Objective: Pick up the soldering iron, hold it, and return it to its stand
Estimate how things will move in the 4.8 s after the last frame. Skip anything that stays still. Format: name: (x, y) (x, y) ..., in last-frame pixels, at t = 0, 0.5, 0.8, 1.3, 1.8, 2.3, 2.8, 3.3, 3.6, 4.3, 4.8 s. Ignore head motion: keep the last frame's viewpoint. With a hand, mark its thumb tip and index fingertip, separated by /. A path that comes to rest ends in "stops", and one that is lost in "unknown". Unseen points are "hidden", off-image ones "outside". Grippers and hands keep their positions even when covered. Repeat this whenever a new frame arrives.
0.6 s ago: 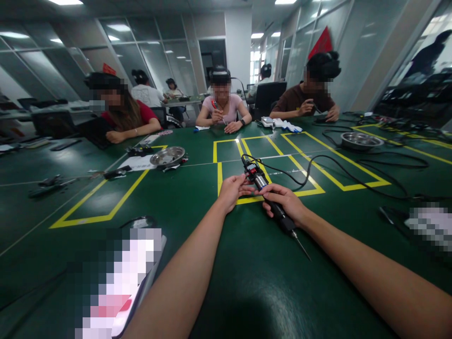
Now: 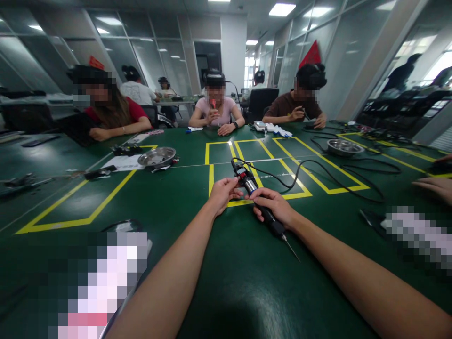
black corded soldering iron / electric driver: (260, 201) (310, 181) (344, 169) (339, 174) (285, 184) (261, 204) (260, 202) (262, 202) (261, 202) (263, 200) (333, 171)
right hand: (256, 199)/(253, 198) (300, 181)/(297, 181) (338, 176)/(336, 177) (333, 179)/(336, 180) (274, 180)/(272, 177) (257, 194)/(251, 197) (255, 197)/(250, 199) (257, 198)/(253, 197) (256, 200)/(252, 198) (257, 203)/(252, 196) (323, 175)/(319, 174)

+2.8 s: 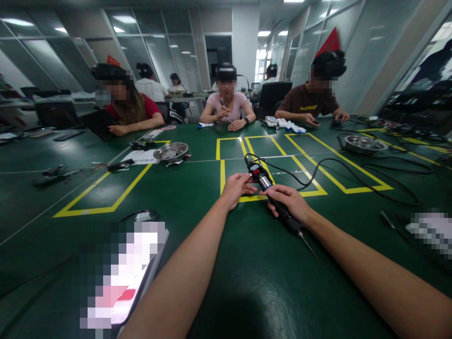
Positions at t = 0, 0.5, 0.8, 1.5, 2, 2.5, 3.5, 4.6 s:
black corded soldering iron / electric driver: (274, 198) (277, 198) (276, 197) (277, 196) (353, 169) (354, 172) hidden (271, 198)
right hand: (270, 192)/(264, 194) (272, 193)/(268, 192) (271, 195)/(267, 193) (272, 198)/(266, 191) (342, 173)/(336, 171) (353, 179)/(348, 182) unknown

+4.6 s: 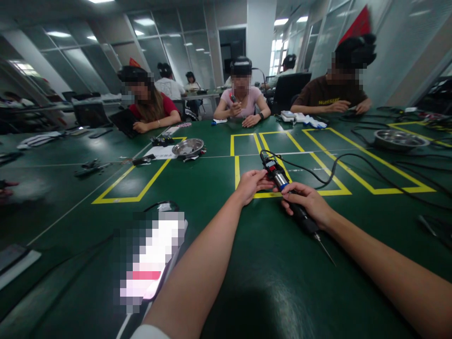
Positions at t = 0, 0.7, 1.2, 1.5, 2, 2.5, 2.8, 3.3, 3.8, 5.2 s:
black corded soldering iron / electric driver: (290, 195) (293, 195) (294, 196) (294, 195) (295, 195) (295, 195) (297, 196) (293, 197) (293, 197) (371, 167)
right hand: (285, 196)/(286, 193) (290, 195)/(289, 191) (290, 194)/(290, 190) (291, 194)/(291, 189) (292, 195)/(291, 190) (292, 195)/(291, 191) (292, 197)/(293, 193) (294, 183)/(292, 184) (288, 183)/(280, 192) unknown

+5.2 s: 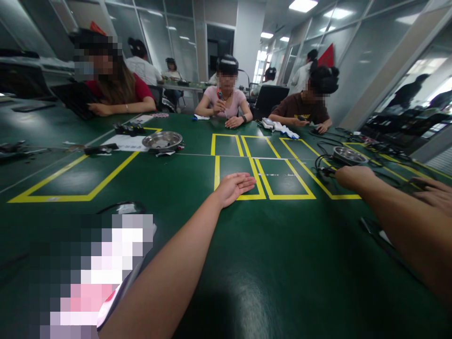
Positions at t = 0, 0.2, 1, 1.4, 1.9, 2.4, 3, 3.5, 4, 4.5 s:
black corded soldering iron / electric driver: (333, 178) (340, 175) (268, 198) stops

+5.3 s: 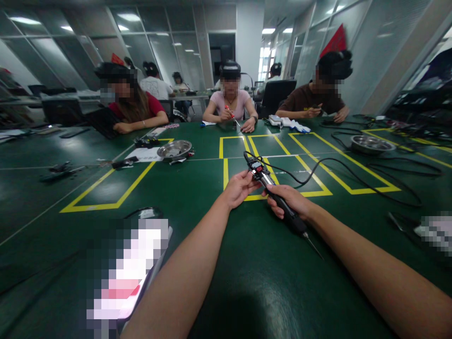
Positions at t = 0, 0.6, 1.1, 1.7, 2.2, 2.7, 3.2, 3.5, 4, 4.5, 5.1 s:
black corded soldering iron / electric driver: (277, 197) (276, 197) (275, 198) (309, 186) (311, 182) (312, 178) (274, 195) stops
left hand: (254, 174)/(256, 172) (255, 173)/(256, 173) (255, 171)/(253, 177) (254, 174)/(254, 177) (253, 175)/(253, 177) (253, 174)/(254, 177) (248, 167)/(253, 171) (254, 170)/(253, 176) (252, 169)/(253, 176) (254, 171)/(254, 177) (255, 172)/(255, 178)
right hand: (270, 187)/(264, 194) (268, 186)/(265, 193) (266, 188)/(265, 194) (293, 181)/(300, 187) unknown

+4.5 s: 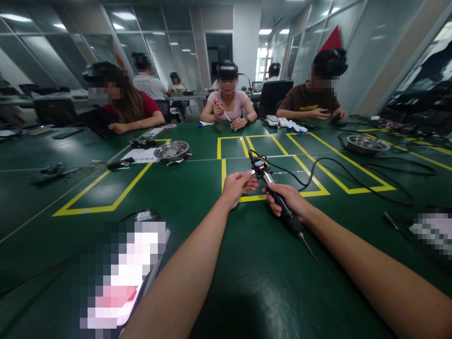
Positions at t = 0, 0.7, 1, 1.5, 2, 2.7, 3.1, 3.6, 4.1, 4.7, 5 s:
black corded soldering iron / electric driver: (276, 196) (275, 197) (276, 198) (274, 199) (282, 191) (359, 159) (357, 159) (301, 168) (268, 195) stops
left hand: (252, 171)/(252, 177) (253, 173)/(253, 179) (253, 173)/(252, 178) (253, 174)/(246, 178) (248, 167)/(251, 174) (251, 174)/(251, 174) (251, 174)/(251, 175) (250, 174)/(249, 174) (239, 164)/(245, 173) (250, 169)/(247, 177) (249, 169)/(245, 177)
right hand: (270, 183)/(264, 190) (268, 186)/(263, 192) (268, 187)/(264, 193) (267, 189)/(262, 195) (273, 179)/(271, 186) (353, 160)/(353, 163) (349, 164)/(351, 164) (287, 161)/(293, 169) (260, 184)/(260, 194) stops

